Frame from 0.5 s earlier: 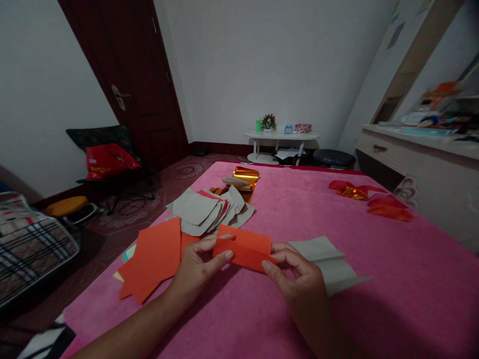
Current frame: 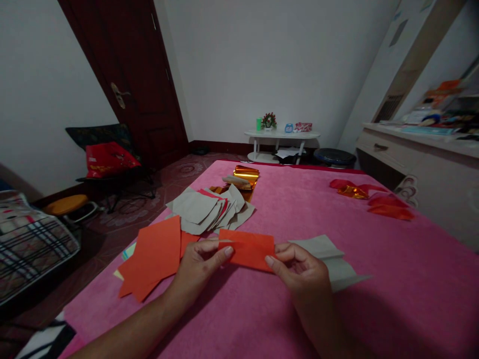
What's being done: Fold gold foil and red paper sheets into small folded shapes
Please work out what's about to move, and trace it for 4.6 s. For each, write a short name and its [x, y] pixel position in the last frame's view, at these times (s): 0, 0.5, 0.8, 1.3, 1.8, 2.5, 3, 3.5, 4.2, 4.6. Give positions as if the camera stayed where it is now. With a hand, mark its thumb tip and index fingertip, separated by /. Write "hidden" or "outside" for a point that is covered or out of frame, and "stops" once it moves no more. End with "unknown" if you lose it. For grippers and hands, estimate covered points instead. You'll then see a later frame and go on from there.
orange-red paper sheet: [247, 249] [245, 249] [245, 250] [247, 249] [248, 251] [238, 245] [237, 250] [243, 266] [245, 271] [243, 272]
left hand: [234, 249]/[236, 258] [234, 251]/[237, 250] [231, 247]/[233, 259] [229, 246]/[230, 254] [230, 246]/[230, 255] [225, 243]/[224, 227] [229, 249]/[225, 229] [233, 253]/[231, 233] [231, 263]/[235, 261] [227, 267]/[242, 270]
right hand: [268, 257]/[276, 265] [266, 255]/[274, 262] [267, 252]/[273, 261] [269, 251]/[278, 260] [269, 250]/[278, 259] [264, 261]/[269, 269] [261, 267]/[269, 276] [262, 254]/[271, 263] [274, 271]/[263, 274] [271, 291]/[261, 291]

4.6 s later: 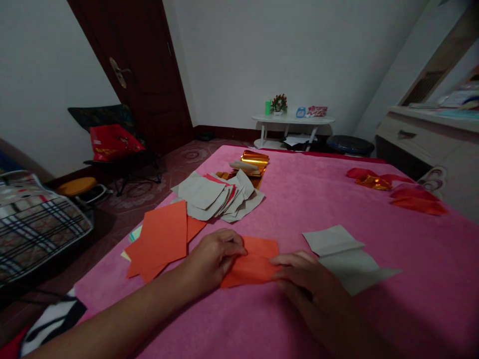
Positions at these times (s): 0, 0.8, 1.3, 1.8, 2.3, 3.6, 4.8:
orange-red paper sheet: [254, 262] [254, 258] [256, 257] [255, 258] [256, 258] [272, 223] [272, 223]
gold foil sheet with grey back: [347, 257] [347, 257] [347, 257] [347, 257] [338, 254] [350, 280] [349, 275]
left hand: [236, 255]/[252, 259] [239, 262]/[233, 265] [234, 263]/[233, 264] [242, 252]/[242, 263] [250, 253]/[248, 240] [326, 287]/[346, 286] [332, 288]/[344, 287]
right hand: [284, 282]/[273, 281] [281, 266]/[288, 279] [282, 263]/[283, 271] [282, 267]/[285, 276] [356, 278]/[330, 271] [407, 312]/[386, 311] [374, 287]/[370, 263]

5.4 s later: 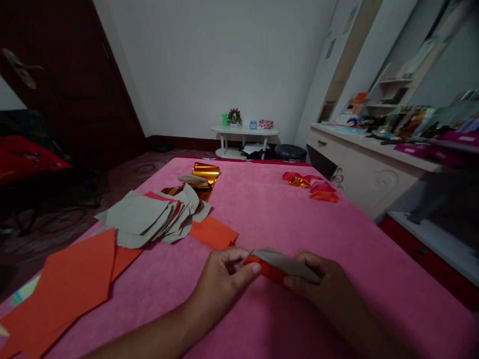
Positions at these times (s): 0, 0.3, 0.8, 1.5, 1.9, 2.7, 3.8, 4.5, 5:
orange-red paper sheet: [214, 233] [214, 233] [214, 233] [217, 239] [214, 240] [218, 238] [217, 239] [215, 243] [213, 245]
gold foil sheet with grey back: [278, 267] [278, 272] [277, 285] [293, 237] [289, 238] stops
left hand: [263, 267]/[260, 264] [263, 272]/[259, 279] [263, 281]/[266, 280] [208, 258]/[217, 257] [207, 266]/[216, 264] [203, 267]/[212, 263] [204, 270]/[219, 254] [201, 269]/[213, 242] [210, 267]/[214, 241]
right hand: [286, 277]/[294, 279] [283, 278]/[278, 274] [299, 292]/[286, 286] [296, 240]/[295, 229] unknown

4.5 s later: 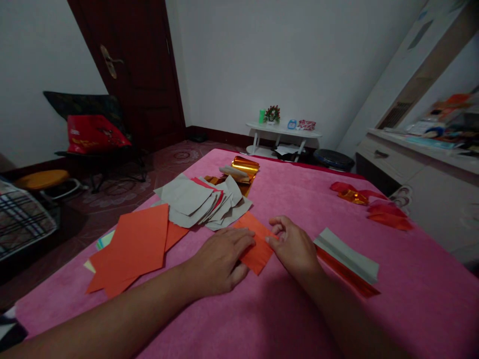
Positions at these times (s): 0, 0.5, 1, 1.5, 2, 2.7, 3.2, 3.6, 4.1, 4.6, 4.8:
orange-red paper sheet: [253, 241] [254, 243] [255, 240] [263, 261] [260, 276] [256, 255] [253, 256] [252, 256] [254, 256] stops
left hand: [244, 265]/[258, 242] [258, 268]/[258, 240] [252, 235]/[261, 224] [265, 253]/[255, 243] [258, 256]/[250, 240] [247, 258]/[245, 269] [237, 260]/[237, 257] [244, 261]/[242, 249] [239, 255]/[241, 245] [239, 263]/[235, 246] [242, 265]/[238, 250]
right hand: [271, 237]/[271, 224] [272, 248]/[266, 245] [276, 249]/[267, 242] [303, 280]/[282, 246] [304, 302]/[277, 283] [278, 259]/[283, 275] [275, 258]/[286, 268] [274, 258]/[282, 266] [275, 257]/[283, 268] [277, 257]/[280, 259] [276, 256]/[281, 262]

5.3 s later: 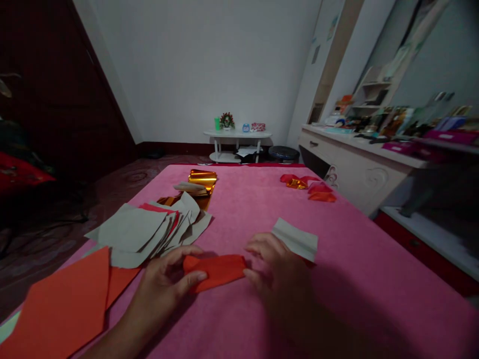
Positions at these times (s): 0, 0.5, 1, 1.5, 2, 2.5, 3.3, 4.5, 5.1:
orange-red paper sheet: [217, 270] [233, 285] [224, 282] [244, 230] [240, 230] [239, 233] [238, 241] [242, 238] [271, 230]
gold foil sheet with grey back: [296, 241] [290, 248] [292, 284] [287, 284] [283, 284] [289, 289] [287, 289] [291, 290] [296, 292]
left hand: [206, 269]/[204, 256] [223, 282]/[219, 268] [217, 271]/[211, 258] [234, 225]/[233, 218] [219, 220]/[226, 217] [221, 222]/[225, 219] [222, 226]/[227, 223] [235, 236]/[231, 220] [268, 247]/[250, 213]
right hand: [256, 266]/[250, 255] [305, 269]/[291, 262] [317, 307]/[294, 298] [299, 287]/[293, 292] [298, 288]/[282, 297] [295, 283]/[287, 248] [284, 291]/[277, 290] [287, 307]/[266, 297] [283, 323]/[261, 306]

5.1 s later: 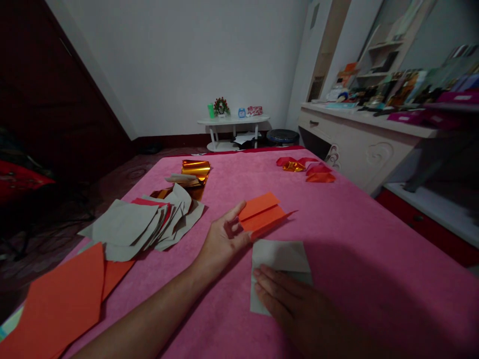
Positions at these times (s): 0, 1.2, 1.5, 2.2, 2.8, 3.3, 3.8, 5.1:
orange-red paper sheet: [262, 215] [284, 236] [281, 239] [277, 250] [289, 242] [281, 238] [279, 241] [274, 226]
gold foil sheet with grey back: [281, 276] [292, 294] stops
left hand: [257, 232]/[241, 199] [266, 247]/[260, 217] [265, 238]/[258, 220] [272, 246]/[269, 228] [273, 251]/[268, 230] [271, 247]/[271, 233] [269, 247]/[269, 236] [238, 219]/[260, 232]
right hand: [274, 304]/[253, 289] [290, 224]/[286, 221] [290, 218]/[287, 214] [293, 215]/[293, 219] [304, 208]/[304, 211] [303, 209]/[304, 216] [301, 211]/[301, 219] [292, 217]/[291, 208]

